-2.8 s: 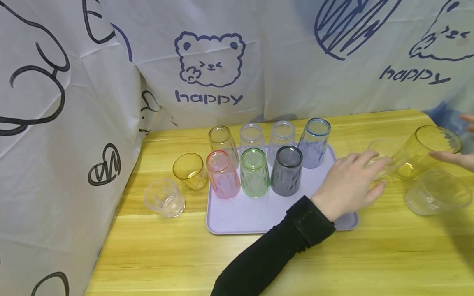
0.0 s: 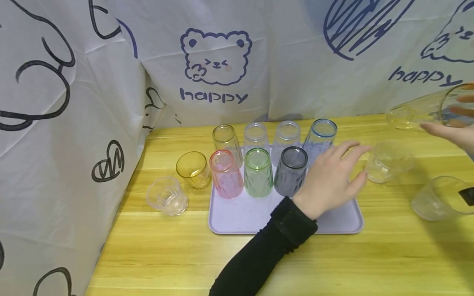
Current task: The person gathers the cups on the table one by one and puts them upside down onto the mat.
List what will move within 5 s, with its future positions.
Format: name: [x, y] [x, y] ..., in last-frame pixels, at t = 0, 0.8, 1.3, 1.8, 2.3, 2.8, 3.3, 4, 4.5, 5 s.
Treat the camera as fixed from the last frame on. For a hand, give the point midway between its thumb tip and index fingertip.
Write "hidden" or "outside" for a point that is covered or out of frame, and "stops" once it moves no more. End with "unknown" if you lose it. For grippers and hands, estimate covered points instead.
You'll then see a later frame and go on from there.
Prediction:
tall amber glass: [430, 110] [355, 127] [325, 131] [301, 142] [301, 143] [299, 144] [299, 150] [300, 157] [303, 160] [305, 164]
left hand: [358, 158] [291, 130] [264, 122] [265, 122] [270, 125] [269, 126] [273, 127] [280, 130] [283, 132] [288, 137]
right hand: [435, 101] [366, 129] [337, 133] [314, 144] [311, 146] [311, 146] [315, 142] [315, 147] [310, 155] [306, 160]

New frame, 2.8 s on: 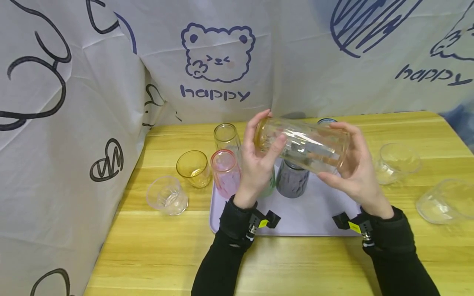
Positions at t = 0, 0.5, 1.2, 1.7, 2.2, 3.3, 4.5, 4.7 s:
tall amber glass: [304, 145] [304, 151] [305, 159] [308, 162] [309, 165] [313, 162] [319, 164] [324, 165]
left hand: [273, 126] [277, 127] [284, 131] [288, 133] [292, 137] [302, 141] stops
right hand: [317, 148] [321, 143] [320, 148] [315, 156] [310, 161] [304, 161] [308, 159] [312, 160]

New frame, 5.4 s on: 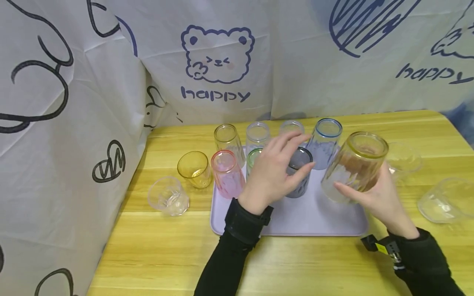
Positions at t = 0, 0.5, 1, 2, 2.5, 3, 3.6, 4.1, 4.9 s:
tall amber glass: [354, 168] [340, 173] [333, 174] stops
left hand: [305, 150] [300, 160] [299, 162] [298, 162] [298, 161] [300, 160] [292, 149] [247, 157] [166, 182]
right hand: [336, 166] [325, 168] [321, 167] [320, 164] [320, 163] [327, 162] [335, 154] [299, 161] [226, 186]

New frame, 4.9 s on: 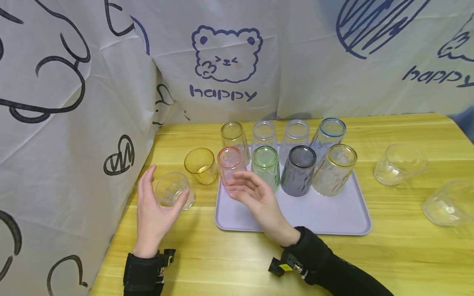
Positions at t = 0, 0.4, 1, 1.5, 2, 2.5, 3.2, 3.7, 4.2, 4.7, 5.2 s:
short clear faceted glass: [175, 192] [175, 192] [176, 190] [177, 189] [176, 192] [179, 191] [200, 191] [212, 193] [220, 193] [229, 192] [232, 191]
left hand: [173, 176] [172, 181] [181, 179] [181, 177] [180, 179] [181, 180] [189, 179] [196, 180] [202, 179] [210, 179] [212, 179]
right hand: [232, 182] [220, 187] [213, 190] [213, 189] [215, 188] [223, 187] [232, 181] [238, 175] [238, 173] [234, 176] [236, 176]

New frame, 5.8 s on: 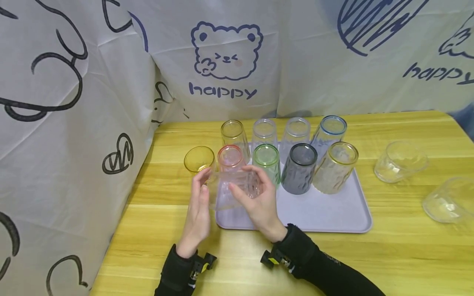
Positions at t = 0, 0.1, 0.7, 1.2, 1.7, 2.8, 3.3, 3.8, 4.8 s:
short clear faceted glass: [234, 188] [233, 188] [230, 192] [232, 201] [233, 205] stops
left hand: [207, 175] [205, 173] [202, 172] [205, 178] [205, 179] [207, 179] [207, 179] [206, 179] [185, 165]
right hand: [235, 176] [234, 176] [223, 183] [221, 197] [223, 201] [235, 201] [233, 201] [234, 201] [222, 187]

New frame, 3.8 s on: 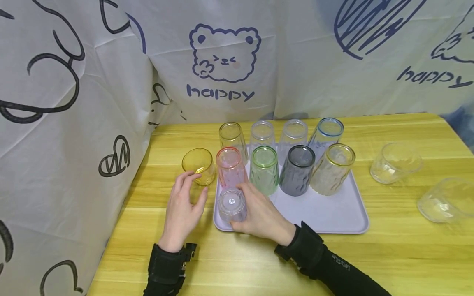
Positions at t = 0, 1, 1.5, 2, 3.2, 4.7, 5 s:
short amber glass: [199, 166] [199, 166] [199, 166] [199, 166] [191, 178] [211, 144] [227, 147]
left hand: [205, 181] [183, 167] [195, 160] [203, 159] [197, 173] [210, 136] [220, 137]
right hand: [232, 203] [221, 189] [211, 186] [211, 185] [211, 187] [263, 154] [271, 147]

